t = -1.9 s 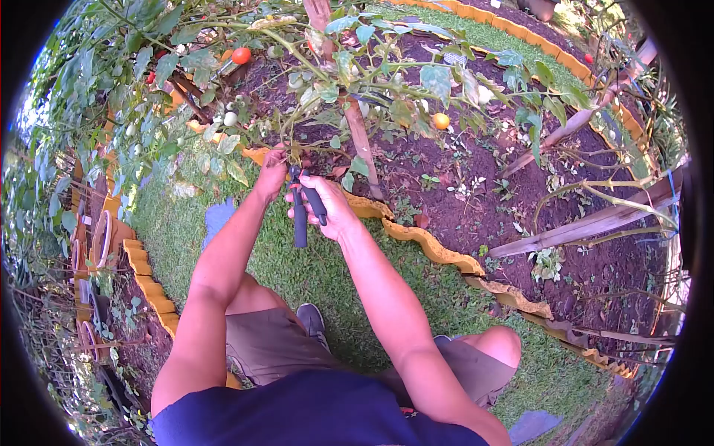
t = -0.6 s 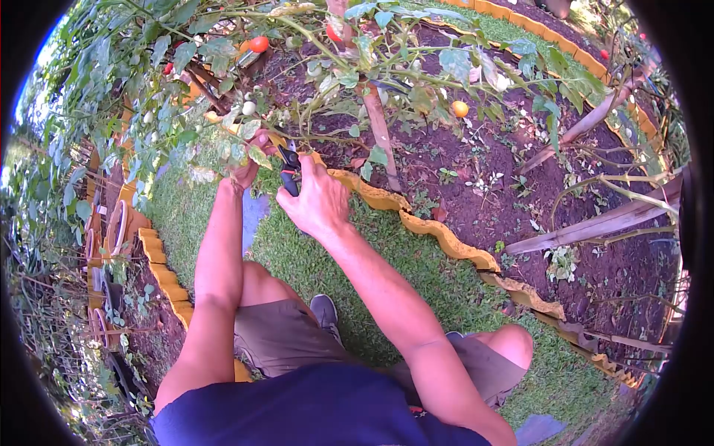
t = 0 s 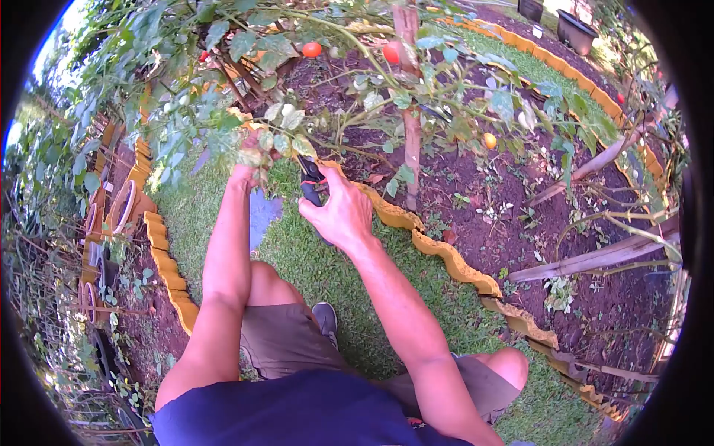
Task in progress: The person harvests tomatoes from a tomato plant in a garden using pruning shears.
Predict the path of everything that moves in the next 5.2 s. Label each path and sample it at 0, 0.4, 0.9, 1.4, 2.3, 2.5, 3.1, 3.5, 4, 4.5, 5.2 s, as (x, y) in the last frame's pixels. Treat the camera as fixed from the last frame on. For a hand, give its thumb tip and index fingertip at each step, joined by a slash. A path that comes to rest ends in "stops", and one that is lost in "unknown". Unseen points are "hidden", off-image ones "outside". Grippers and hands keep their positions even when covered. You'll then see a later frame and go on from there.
black-handled pruning shears: (314, 187) (307, 181) (313, 164) (326, 178) (323, 164) (331, 179) (379, 303) (416, 298) (501, 265) (499, 255) (529, 236)
left hand: (268, 139)/(267, 136) (251, 131)/(267, 130) (268, 144)/(271, 136) (298, 119)/(304, 117) (319, 106)/(324, 116) (310, 109)/(313, 114) (455, 262)/(459, 254) (484, 247)/(487, 226) (409, 225)/(413, 212) (383, 126)/(376, 118) (460, 158)/(444, 130)
right hand: (306, 202)/(325, 172) (295, 182)/(317, 146) (300, 180)/(317, 148) (315, 188)/(335, 172) (313, 176)/(333, 150) (321, 197)/(340, 169) (392, 349)/(369, 286) (418, 336)/(412, 267) (502, 293)/(492, 245) (505, 284)/(496, 229) (537, 233)/(531, 215)

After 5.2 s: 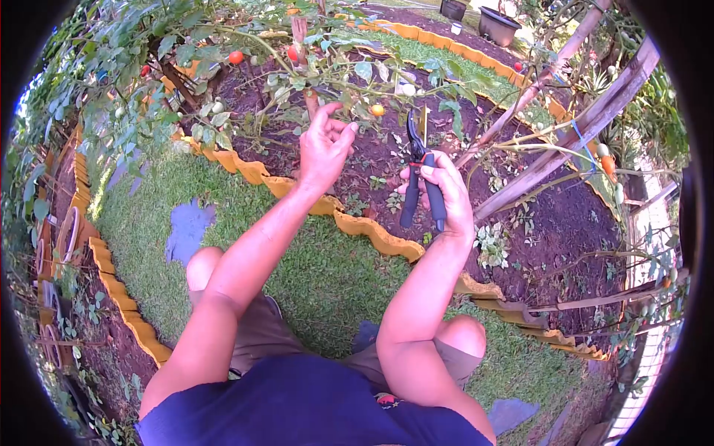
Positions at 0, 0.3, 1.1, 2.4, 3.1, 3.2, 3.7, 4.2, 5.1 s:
black-handled pruning shears: (421, 174) (413, 172) (392, 165) (327, 151) (345, 174) (363, 178) (416, 171) (417, 169) (402, 175)
pale withered tomato leaf: hidden (362, 115) (353, 124) (353, 111) (363, 128) (363, 129) (346, 136) (341, 124) hidden
left hand: (353, 126)/(339, 107) (348, 113)/(341, 101) (336, 109)/(337, 110) (339, 114)/(339, 105) (341, 125)/(335, 119) (342, 126)/(334, 115) (318, 137)/(316, 138) (319, 130)/(314, 125) (399, 202)/(390, 185)

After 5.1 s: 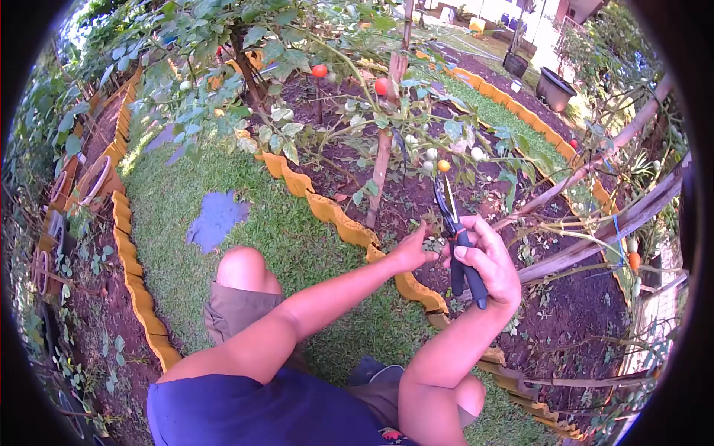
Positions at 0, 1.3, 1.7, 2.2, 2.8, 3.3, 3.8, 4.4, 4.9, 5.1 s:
black-handled pruning shears: (457, 236) (314, 132) (319, 133) (312, 151) (329, 161) (333, 147) (336, 153) (331, 166) (364, 268) (412, 270)
small thin tomato twig: hidden hidden hidden hidden (363, 100) (351, 97) (347, 102) (323, 129) hidden hidden
left hand: (436, 253)/(431, 234) (320, 98)/(321, 94) (321, 100)/(322, 96) (345, 87)/(348, 86) (356, 100)/(356, 99) (341, 99)/(340, 98) (341, 101)/(338, 99) (317, 131)/(315, 129) (411, 233)/(411, 229) (421, 241)/(427, 219)
right hand: (459, 250)/(454, 227) (322, 100)/(318, 121) (323, 104)/(320, 119) (310, 135)/(316, 141) (327, 156)/(334, 157) (342, 131)/(342, 140) (342, 132)/(341, 142) (320, 169)/(329, 162) (364, 293)/(354, 249) (410, 290)/(403, 250)

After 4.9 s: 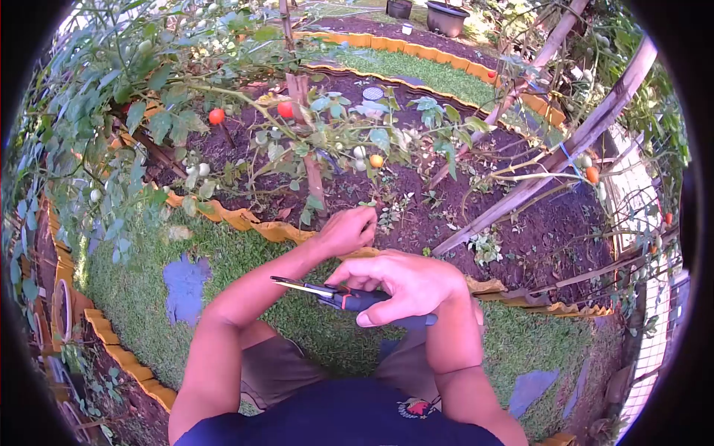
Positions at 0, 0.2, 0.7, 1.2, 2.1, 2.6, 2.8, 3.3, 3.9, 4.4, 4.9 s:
black-handled pruning shears: (351, 300) (394, 280) (418, 257) (418, 240) (428, 194) (418, 225) (433, 216) (384, 199) (352, 174) (389, 210) (433, 214)
wilted tomato sprig: hidden hidden hidden hidden hidden hidden hidden hidden hidden (366, 61) (373, 265)
left hand: (370, 228)/(368, 223) (380, 225)/(376, 201) (384, 260)/(384, 246) (373, 265)/(372, 259) (326, 89)/(336, 95) (355, 65)/(364, 62) (334, 85)/(335, 81) (310, 103)/(318, 99) (318, 104)/(318, 96) (357, 45)/(355, 42) (368, 267)/(370, 262)
right hand: (364, 323)/(334, 286) (401, 300)/(377, 265) (425, 270)/(403, 249) (425, 252)/(412, 231) (434, 219)/(424, 188) (428, 239)/(410, 217) (437, 232)/(424, 211) (386, 211)/(386, 193) (353, 185)/(363, 175) (395, 228)/(394, 197) (433, 222)/(438, 215)

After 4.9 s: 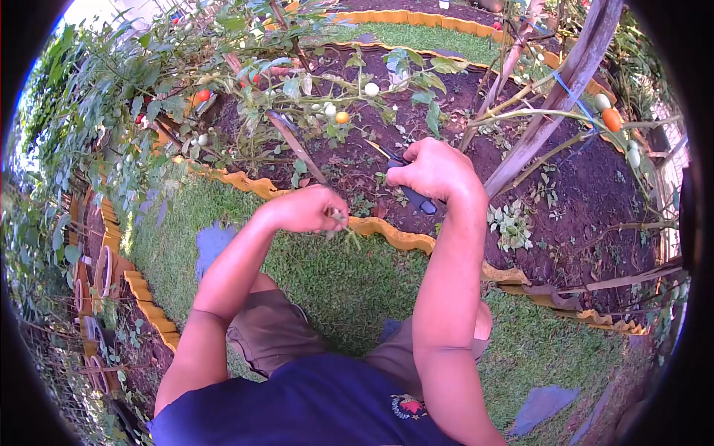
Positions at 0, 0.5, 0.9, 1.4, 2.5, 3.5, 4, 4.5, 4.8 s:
black-handled pruning shears: (402, 173) (353, 162) (331, 149) (352, 169) (367, 145) (331, 142) (324, 143) (394, 150) (404, 146)
left hand: (336, 229)/(342, 225) (329, 154)/(319, 128) (334, 146)/(310, 109) (355, 179)/(340, 151) (322, 108)/(319, 103) (312, 115)/(313, 111) (310, 117)/(310, 113) (287, 151)/(289, 149) (399, 213)/(380, 177)
right hand: (396, 180)/(413, 175) (347, 172)/(363, 150) (325, 161)/(347, 146) (351, 183)/(368, 165) (368, 167)/(382, 152) (335, 167)/(353, 151) (324, 170)/(344, 154) (390, 163)/(405, 135) (396, 163)/(412, 131)

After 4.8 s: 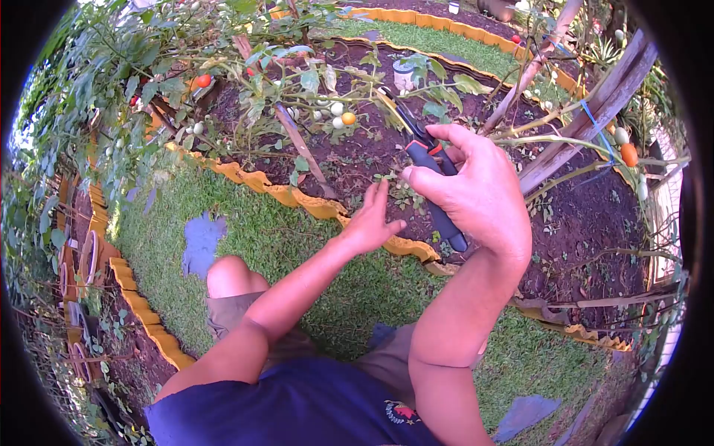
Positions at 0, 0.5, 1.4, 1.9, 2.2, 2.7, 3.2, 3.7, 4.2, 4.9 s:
black-handled pruning shears: (426, 158) (451, 145) (433, 147) (347, 173) (247, 212) (215, 184) (192, 163) (204, 181) (201, 194) hidden
yellow-green spotted tomato leaf: hidden hidden hidden hidden (179, 174) (183, 168) (180, 172) (199, 167) (173, 186) (170, 177)
left hand: (402, 221)/(384, 181) outside outside (246, 206)/(248, 202) (193, 182)/(183, 176) (202, 169)/(198, 145) (201, 165)/(197, 141) (211, 186)/(200, 168) (144, 177)/(169, 184) (158, 172)/(171, 177)
right hand: (420, 177)/(434, 141) (435, 154)/(451, 121) (422, 158)/(430, 128) (324, 211)/(354, 113) (241, 229)/(256, 193) (195, 190)/(201, 161) (190, 183)/(199, 155) (199, 190)/(210, 162) (200, 201)/(201, 165) (184, 199)/(185, 179)

